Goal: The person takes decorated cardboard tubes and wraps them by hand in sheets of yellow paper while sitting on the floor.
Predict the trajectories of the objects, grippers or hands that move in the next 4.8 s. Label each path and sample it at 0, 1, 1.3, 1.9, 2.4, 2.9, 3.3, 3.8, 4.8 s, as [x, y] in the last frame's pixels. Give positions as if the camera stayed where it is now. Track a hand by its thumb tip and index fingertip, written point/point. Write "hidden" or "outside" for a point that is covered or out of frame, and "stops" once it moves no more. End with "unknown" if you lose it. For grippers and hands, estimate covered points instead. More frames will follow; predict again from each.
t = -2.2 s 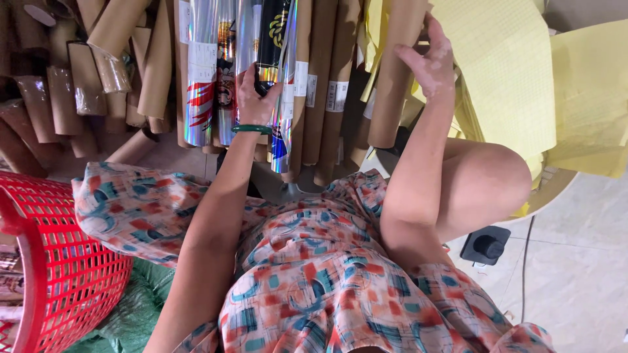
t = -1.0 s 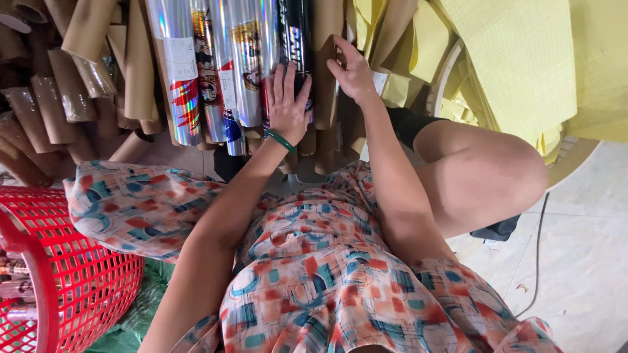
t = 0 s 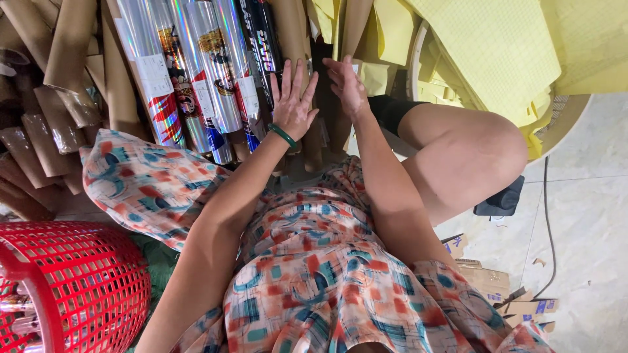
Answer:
plain brown cardboard tube: [290, 39] [288, 15] [290, 11] [286, 4] [285, 4] [285, 3] [288, 4] outside outside
white printed label: hidden hidden hidden hidden hidden hidden hidden [324, 39] [243, 20]
left hand: [317, 111]/[316, 71] [305, 94]/[312, 56] [306, 95]/[309, 56] [303, 95]/[311, 62] [301, 93]/[310, 64] [302, 92]/[311, 65] [303, 91]/[312, 64] [302, 70]/[307, 46] [255, 30]/[233, 1]
right hand: [348, 57]/[328, 57] [324, 63]/[316, 71] [325, 69]/[316, 79] [320, 76]/[311, 88] [322, 72]/[312, 85] [321, 75]/[309, 85] [318, 82]/[310, 88] [321, 55]/[318, 46] [274, 44]/[273, 45]

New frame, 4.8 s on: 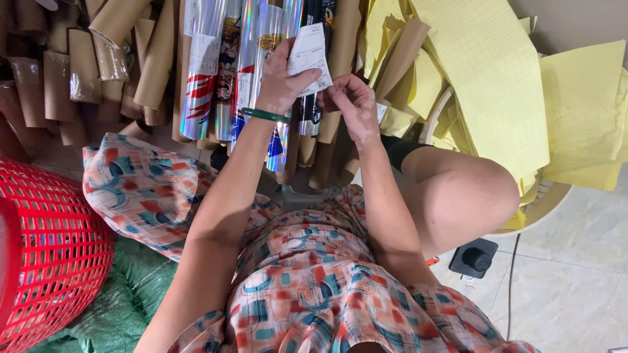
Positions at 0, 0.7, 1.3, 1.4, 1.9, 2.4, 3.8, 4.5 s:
white printed label: [309, 59] [315, 69] [342, 71] [348, 68] [273, 34] [350, 78] [351, 85] [351, 87]
left hand: [318, 71]/[304, 40] [329, 74]/[294, 23] [328, 86]/[328, 79] [323, 80]/[323, 78] [245, 44]/[249, 40] [346, 114]/[347, 104] [329, 120]/[325, 90] [338, 119]/[318, 83]
right hand: [331, 87]/[329, 87] [338, 83]/[337, 85] [336, 82]/[336, 83] [340, 83]/[339, 83] [414, 75]/[403, 72] [364, 74]/[372, 58] [357, 82]/[370, 65] [361, 77]/[375, 59]

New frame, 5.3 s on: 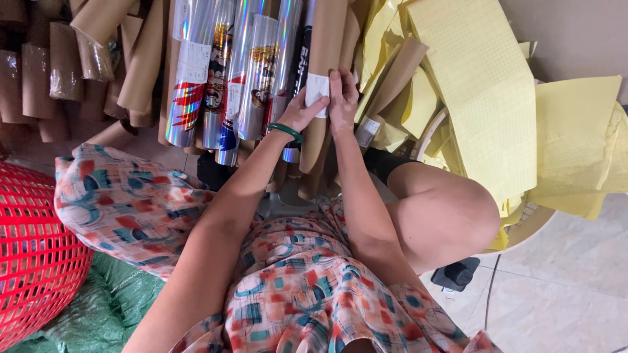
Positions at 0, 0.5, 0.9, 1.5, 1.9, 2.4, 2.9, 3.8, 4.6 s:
plain brown cardboard tube: [324, 63] [312, 56] [289, 45] [268, 115] stops
holographic roll with black lettered decal: [302, 64] [336, 51] [319, 79] [324, 78] [295, 64] [279, 38] [255, 14] [288, 27] [296, 13]
white printed label: [318, 94] [308, 80] [290, 71] hidden hidden hidden [286, 83] stops
left hand: [325, 98]/[324, 88] [308, 75]/[292, 58] [296, 84]/[267, 48] [319, 72]/[310, 56] [303, 50]/[297, 34] outside/[277, 1] outside outside outside
right hand: [335, 74]/[334, 67] [338, 72]/[335, 68] [307, 95]/[336, 74] [342, 78]/[330, 63] [308, 99]/[312, 89] [320, 102]/[325, 100] [338, 104]/[337, 91] [296, 135]/[302, 114] [357, 100]/[345, 89]

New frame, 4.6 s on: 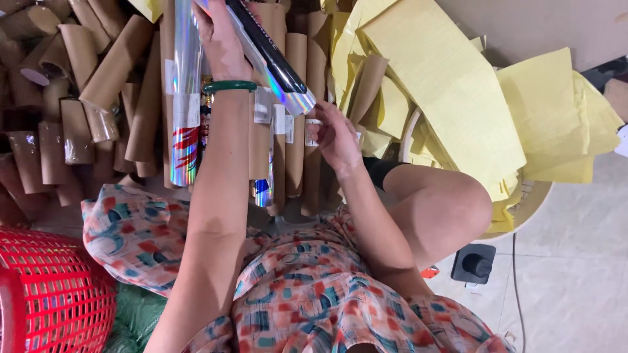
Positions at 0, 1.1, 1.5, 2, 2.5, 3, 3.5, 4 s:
holographic roll with black lettered decal: [258, 41] [339, 84] [292, 39] [253, 17] [222, 24] [243, 28] [113, 22] [225, 43]
large yellow paper sheet: hidden [399, 92] [370, 15] [320, 42] [279, 73] [156, 12] [224, 29] [279, 41]
left hand: outside [334, 70]/[343, 76] outside outside outside [260, 11]/outside outside [230, 15]/outside
right hand: [331, 109]/[319, 101] [352, 115]/[356, 88] [355, 53]/[355, 24] outside [322, 34]/[327, 9] [270, 24]/[260, 2] [313, 30]/[322, 23] [303, 76]/outside

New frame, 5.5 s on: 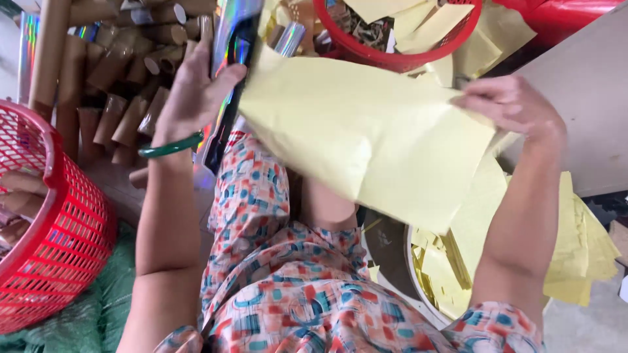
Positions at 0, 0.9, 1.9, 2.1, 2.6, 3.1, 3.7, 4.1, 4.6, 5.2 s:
holographic roll with black lettered decal: [230, 83] [283, 141] [286, 161] [282, 149] [257, 110] [284, 124] [305, 169] [305, 172] hidden hidden
large yellow paper sheet: [363, 132] [294, 167] [299, 182] [299, 173] [293, 122] [299, 141] [301, 131] [300, 137] [297, 146] [286, 153]
smaller yellow paper piece: hidden hidden hidden hidden [399, 157] [418, 86] [421, 78] [427, 76] [438, 76] [438, 76]
left hand: [239, 63]/[225, 33] [302, 159]/[299, 130] [301, 166]/[294, 144] [296, 158]/[286, 136] [265, 126]/[246, 110] [297, 138]/[288, 110] [327, 190]/[325, 144] [317, 178]/[326, 148] [320, 169]/[322, 153] [301, 168]/[309, 148]
right hand: [459, 98]/[457, 95] [385, 127]/[385, 128] [381, 111]/[381, 123] [392, 118]/[393, 126] [414, 146]/[419, 140] [371, 135]/[375, 116] [393, 137]/[387, 128] [405, 147]/[410, 133] [364, 168]/[353, 154] [368, 151]/[360, 143]

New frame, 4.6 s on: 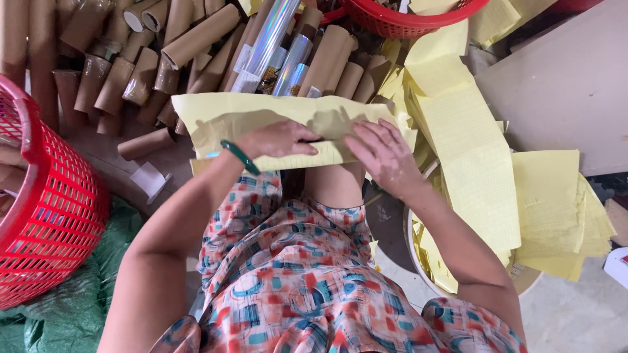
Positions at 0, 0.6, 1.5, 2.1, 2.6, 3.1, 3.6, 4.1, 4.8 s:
large yellow paper sheet: [289, 127] [279, 135] [286, 134] [279, 28] [301, 57] [316, 71] [339, 63] [361, 41] [404, 55]
left hand: [314, 152]/[316, 135] [294, 151]/[302, 130] [315, 156]/[304, 125] [323, 64]/[321, 50] [289, 23]/[305, 16] outside [339, 13]/[339, 5] [355, 69]/[360, 49] [372, 103]/[370, 59]
right hand: [360, 153]/[350, 138] [365, 135]/[357, 126] [335, 154]/[332, 120] [319, 112]/[337, 71] [335, 104]/[328, 62] [318, 159]/[313, 143] [324, 155]/[334, 138] [348, 102]/[373, 56] [374, 61]/[396, 40]

